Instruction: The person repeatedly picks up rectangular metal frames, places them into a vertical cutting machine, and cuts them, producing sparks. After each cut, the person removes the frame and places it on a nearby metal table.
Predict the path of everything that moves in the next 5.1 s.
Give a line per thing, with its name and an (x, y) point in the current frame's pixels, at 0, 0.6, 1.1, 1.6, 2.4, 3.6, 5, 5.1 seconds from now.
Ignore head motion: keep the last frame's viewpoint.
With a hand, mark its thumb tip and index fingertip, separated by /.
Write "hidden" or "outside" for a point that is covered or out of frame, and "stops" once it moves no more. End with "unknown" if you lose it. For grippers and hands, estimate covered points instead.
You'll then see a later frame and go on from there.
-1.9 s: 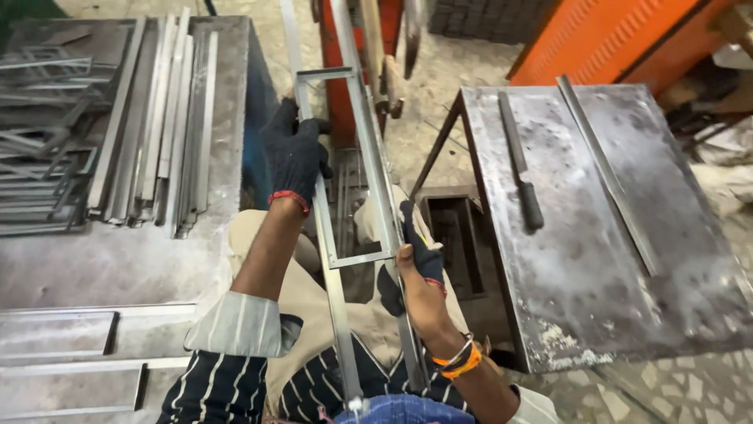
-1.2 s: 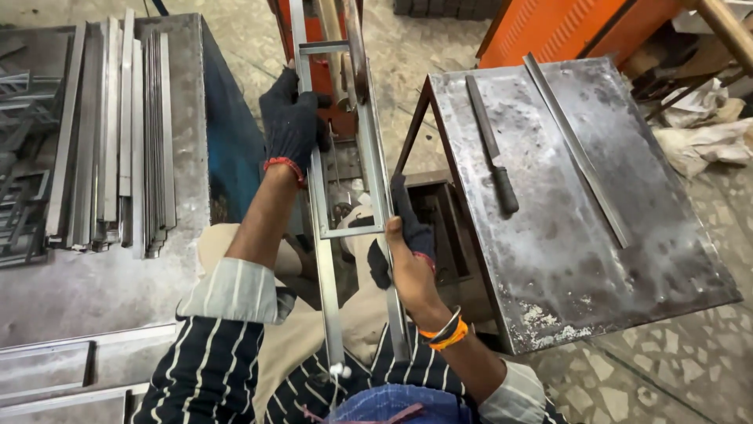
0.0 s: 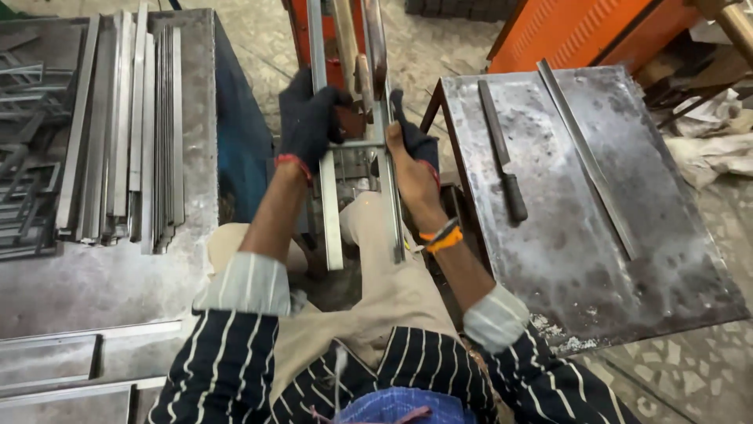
flat metal guide plate with rod: (386, 124) (378, 144) (395, 229) (375, 205) (190, 342) (285, 246) (267, 202) (264, 204)
rectangular metal frame with long rails: (349, 65) (343, 97) (360, 214) (329, 196) outside outside hidden hidden
left hand: (337, 92)/(338, 77) (331, 118)/(334, 108) (338, 223)/(346, 223) (318, 209)/(319, 203) outside (204, 254)/(178, 248) (255, 211)/(262, 208) (257, 215)/(267, 214)
right hand: (394, 129)/(386, 136) (394, 160)/(385, 149) (402, 275)/(384, 263) (371, 235)/(376, 255) (218, 336)/(216, 338) (303, 276)/(298, 271) (279, 230)/(279, 204) (277, 232)/(276, 206)

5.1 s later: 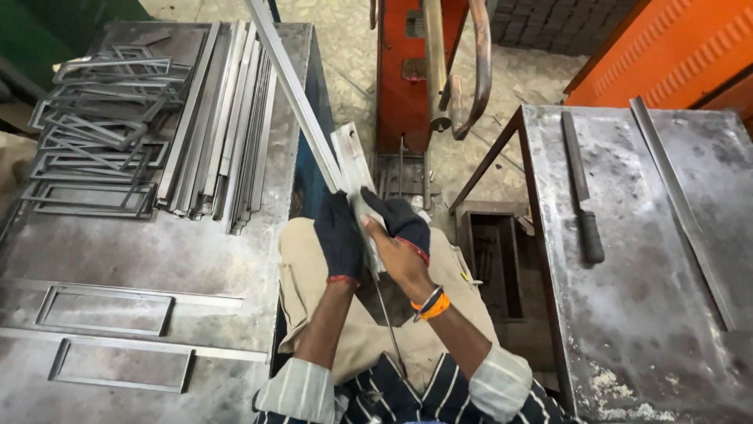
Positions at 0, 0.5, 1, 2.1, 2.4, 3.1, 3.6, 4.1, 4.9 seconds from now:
flat metal guide plate with rod: (358, 188) (364, 116) (317, 185) (310, 235) (322, 215) (363, 195) (390, 199) (418, 185) (477, 171)
rectangular metal frame with long rail: (104, 311) (104, 311) (104, 311) (101, 298) (109, 308) (301, 159) (356, 182) (390, 180) (461, 156)
long narrow metal strip: (301, 104) (353, 128) (307, 191) (310, 249) (320, 233) (357, 206) (387, 210) (412, 202) (473, 189)
left hand: (343, 199)/(350, 200) (387, 271)/(379, 259) (297, 180)/(311, 175) (176, 284)/(175, 277) (171, 289)/(175, 280) (259, 88)/(243, 51) (317, 120)/(306, 95) (346, 128)/(350, 122) (435, 169)/(439, 138)
right hand: (366, 216)/(368, 192) (373, 164)/(365, 158) (333, 226)/(324, 213) (354, 251)/(334, 286) (365, 239)/(350, 279) (393, 245)/(380, 262) (417, 252)/(404, 255) (441, 245)/(424, 239) (493, 238)/(457, 246)

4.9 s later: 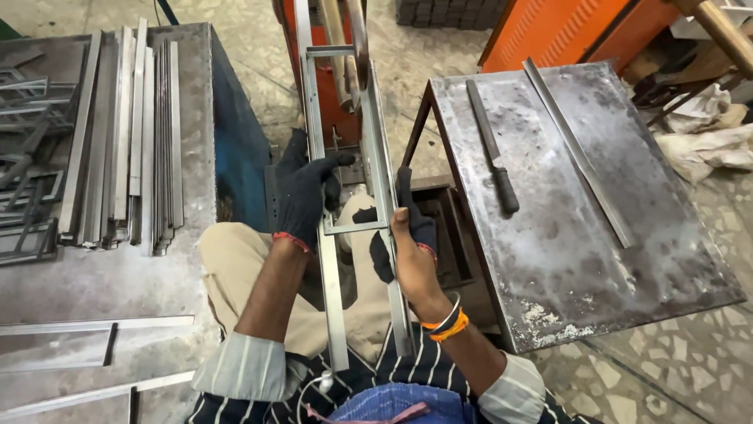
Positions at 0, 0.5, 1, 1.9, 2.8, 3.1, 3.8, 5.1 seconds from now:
flat metal guide plate with rod: (379, 153) (384, 185) (375, 152) (381, 103) (381, 235) (345, 176) (212, 309) (253, 224)
rectangular metal frame with long rail: (344, 139) (340, 143) (333, 104) (337, 53) (341, 207) (295, 179) (49, 329) outside
long narrow metal strip: (379, 171) (376, 177) (367, 137) (370, 87) (371, 231) (326, 198) (110, 316) outside
left hand: (331, 157)/(330, 127) (331, 176)/(333, 155) (330, 150)/(333, 138) (327, 94)/(330, 84) (326, 242)/(328, 229) (291, 214)/(284, 189) (100, 338)/(87, 334) (186, 224)/(168, 216)
right hand: (403, 213)/(377, 229) (404, 244)/(388, 263) (391, 183)/(371, 203) (386, 129)/(380, 140) (386, 297)/(376, 271) (347, 243)/(337, 221) (241, 299)/(240, 306) (263, 248)/(260, 254)

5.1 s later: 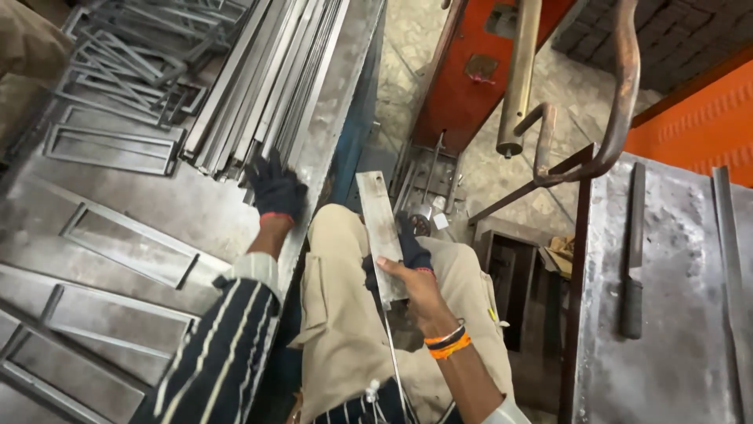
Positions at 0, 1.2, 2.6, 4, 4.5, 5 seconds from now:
flat metal guide plate with rod: (381, 233) (390, 244) (396, 239) (351, 226) (356, 243) (380, 218)
rectangular metal frame with long rail: (129, 245) (129, 245) (129, 245) (129, 245) (129, 245) (165, 240)
long narrow metal strip: hidden hidden (342, 190) (339, 232) (349, 253) (373, 237)
left hand: (304, 187)/(291, 173) (280, 221)/(283, 220) (346, 210)/(352, 213) (318, 179)/(341, 196) (222, 235)/(224, 216) (197, 227)/(206, 222)
right hand: (382, 262)/(374, 264) (391, 271)/(381, 267) (401, 261)/(394, 256) (384, 280)/(364, 276) (393, 274)/(362, 303) (415, 268)/(403, 265)

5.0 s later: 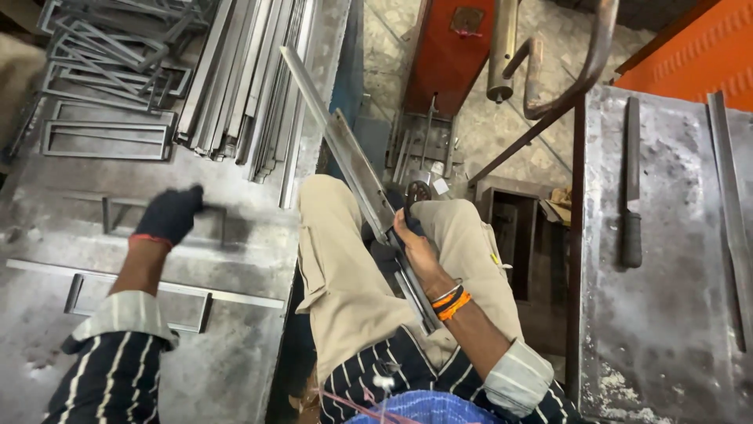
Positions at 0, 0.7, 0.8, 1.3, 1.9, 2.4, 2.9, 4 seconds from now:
flat metal guide plate with rod: (364, 171) (376, 150) (384, 150) (464, 178) (552, 181) (531, 204) (540, 145) (553, 89)
rectangular metal frame with long rail: (162, 220) (342, 119) (361, 134) (474, 185) (572, 164) (559, 173) (601, 97) (573, 31)
long narrow metal strip: (359, 191) (380, 160) (390, 167) (470, 201) (575, 201) (553, 210) (571, 145) (569, 74)
left hand: (191, 204)/(199, 198) (283, 43)/(271, 12) (307, 64)/(302, 26) (404, 90)/(404, 57) (495, 57)/(503, 26) (488, 76)/(494, 50) (509, 113)/(509, 91) (507, 56)/(518, 15)
right hand: (402, 216)/(391, 215) (404, 232)/(391, 205) (406, 236)/(398, 206) (474, 255)/(464, 231) (552, 249)/(544, 207) (524, 265)/(501, 248) (549, 181)/(526, 162) (554, 117)/(527, 118)

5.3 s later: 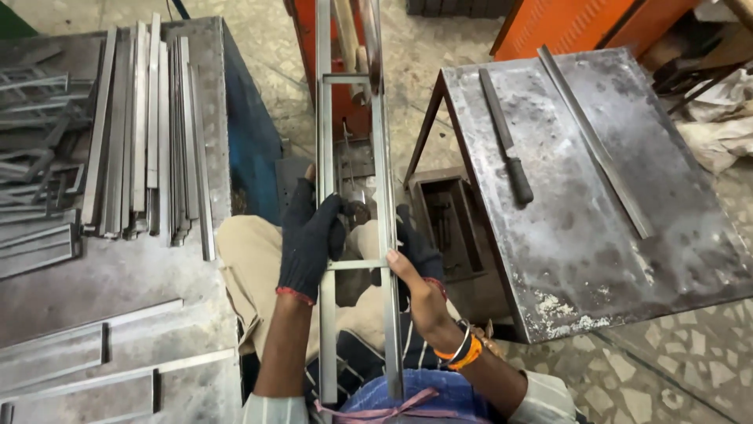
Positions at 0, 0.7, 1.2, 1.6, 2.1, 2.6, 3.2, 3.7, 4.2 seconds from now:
flat metal guide plate with rod: (389, 206) (277, 182) (223, 279) (219, 221) (279, 198) (296, 214) (274, 176) (252, 113) (233, 194)
rectangular metal frame with long rail: (353, 171) (217, 178) (60, 342) outside outside stops
long narrow metal strip: (384, 200) (241, 179) (121, 324) outside outside stops
long narrow metal strip: (201, 163) (201, 163) (201, 163) (201, 163) (187, 175) (223, 242) (244, 130) (256, 125) (243, 206)
left hand: (334, 198)/(316, 165) (232, 201)/(238, 200) (97, 347)/(91, 349) outside (196, 250)/(180, 252) (222, 280)/(234, 270) (262, 182)/(258, 173) (283, 204)/(276, 186) (207, 179)/(232, 182)
right hand: (396, 255)/(379, 244) (288, 215)/(306, 217) (250, 280)/(249, 283) (245, 238)/(238, 247) (294, 224)/(290, 227) (308, 235)/(302, 233) (279, 193)/(283, 191) (258, 140)/(258, 116) (249, 219)/(254, 207)

